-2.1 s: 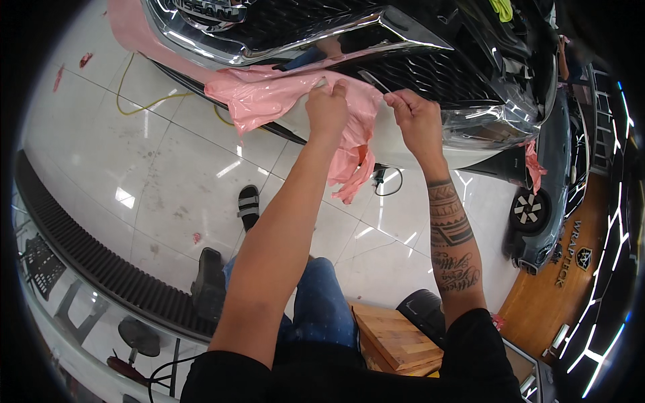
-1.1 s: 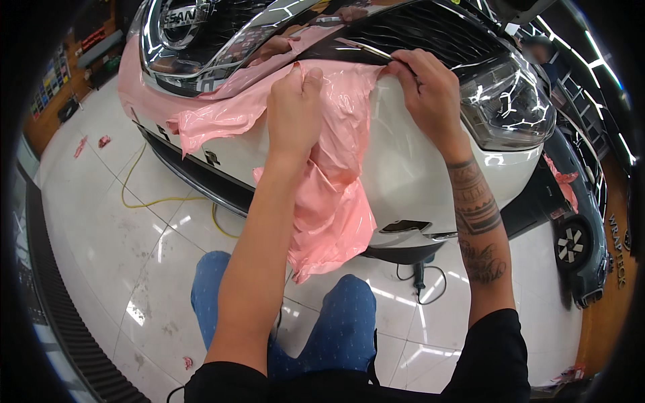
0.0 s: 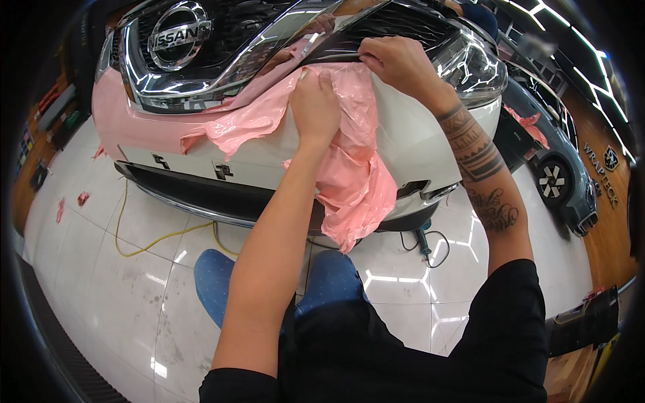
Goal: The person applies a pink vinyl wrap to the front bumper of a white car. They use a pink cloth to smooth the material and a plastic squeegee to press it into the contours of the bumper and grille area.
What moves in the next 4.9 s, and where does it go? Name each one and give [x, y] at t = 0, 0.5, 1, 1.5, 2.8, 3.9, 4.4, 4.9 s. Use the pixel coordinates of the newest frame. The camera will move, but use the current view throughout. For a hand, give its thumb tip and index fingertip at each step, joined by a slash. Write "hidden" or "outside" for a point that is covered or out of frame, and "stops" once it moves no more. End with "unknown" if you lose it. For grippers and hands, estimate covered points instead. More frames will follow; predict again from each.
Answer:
crumpled pink vinyl sheet: [348, 161] [350, 158] [350, 158] [348, 161] [342, 157] [322, 148] [310, 149] [297, 153]
thin metal blade tool: [343, 55] [341, 54] [327, 60] [335, 58] [397, 62] [432, 22] [406, 50] [409, 44]
left hand: [327, 73]/[322, 84] [327, 74]/[322, 84] [326, 73]/[322, 82] [325, 72]/[322, 84] [316, 76]/[311, 84] [316, 92]/[299, 96] [342, 61]/[338, 43] [322, 58]/[319, 52]
right hand: [365, 56]/[370, 53] [364, 60]/[369, 55] [359, 59]/[359, 56] [366, 55]/[366, 53] [421, 60]/[421, 59] [426, 36]/[412, 43] [410, 51]/[407, 52] [411, 53]/[411, 60]

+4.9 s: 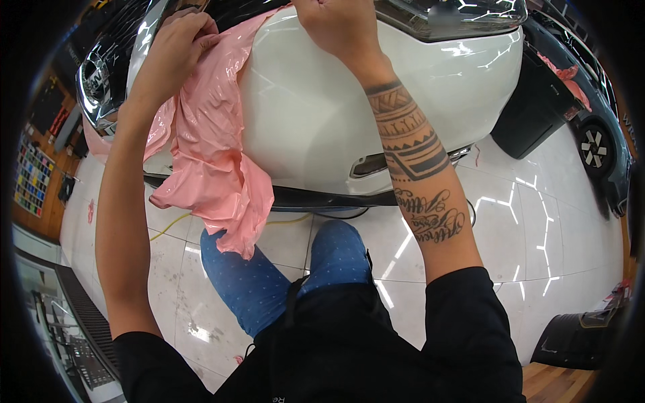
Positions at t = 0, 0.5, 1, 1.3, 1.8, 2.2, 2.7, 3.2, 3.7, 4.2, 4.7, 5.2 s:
crumpled pink vinyl sheet: [212, 146] [203, 147] [215, 148] [213, 138] [194, 144] [187, 149] [163, 323] [184, 368] [184, 289] [235, 297] [92, 219] [92, 219]
left hand: [210, 34]/[206, 30] [241, 21]/[229, 20] outside/[253, 14] [266, 3]/[248, 25] [263, 36]/[246, 23] [161, 53]/[173, 62] [101, 255]/[109, 264] [161, 367]/[164, 367] [161, 316]/[161, 310] [204, 302]/[200, 299] [81, 137]/[75, 126] [278, 15]/[273, 7]

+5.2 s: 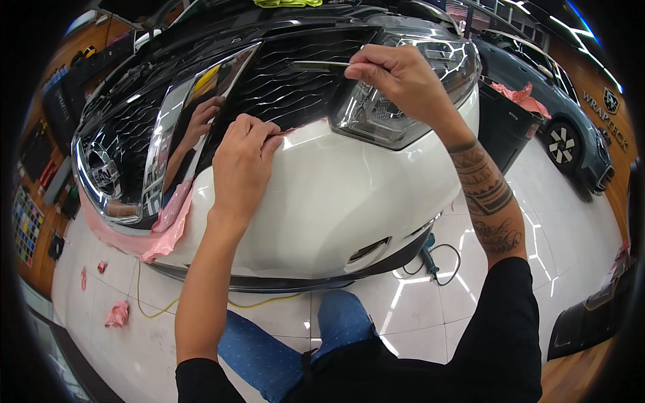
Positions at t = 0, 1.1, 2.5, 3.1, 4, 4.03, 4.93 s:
thin metal blade tool: [322, 65] [310, 112] [306, 124] [339, 114] hidden hidden hidden
left hand: [276, 141]/[271, 133] [276, 171]/[277, 141] [280, 163]/[281, 139] [281, 164]/[280, 140] [282, 126]/[275, 123] [282, 126]/[274, 123] [314, 126]/[279, 122]
right hand: [349, 69]/[345, 62] [341, 108]/[342, 102] [341, 122]/[344, 119] [369, 110]/[373, 108] [414, 31]/[410, 40] [409, 29]/[405, 37] [370, 10]/[361, 16]

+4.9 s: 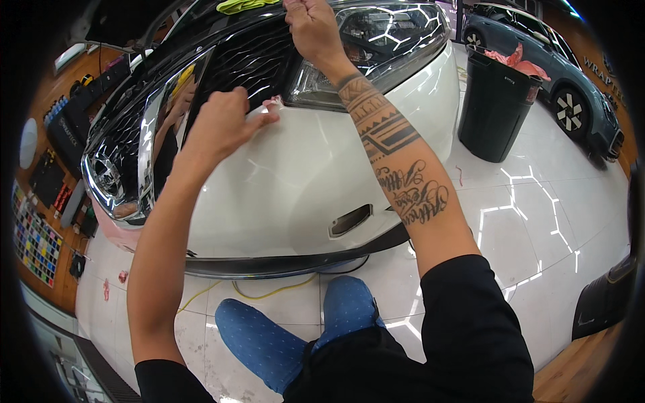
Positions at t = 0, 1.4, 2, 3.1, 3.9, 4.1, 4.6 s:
thin metal blade tool: hidden hidden outside hidden [298, 38] [294, 70] [284, 83]
left hand: [268, 109]/[239, 112] [222, 67]/[232, 89] [261, 106]/[263, 100] [265, 103]/[263, 98] stops
right hand: outside/[288, 3] outside/[261, 26] [266, 1]/[268, 7] outside/[270, 11] [325, 35]/[321, 33] [317, 54]/[320, 48] [298, 68]/[301, 62]

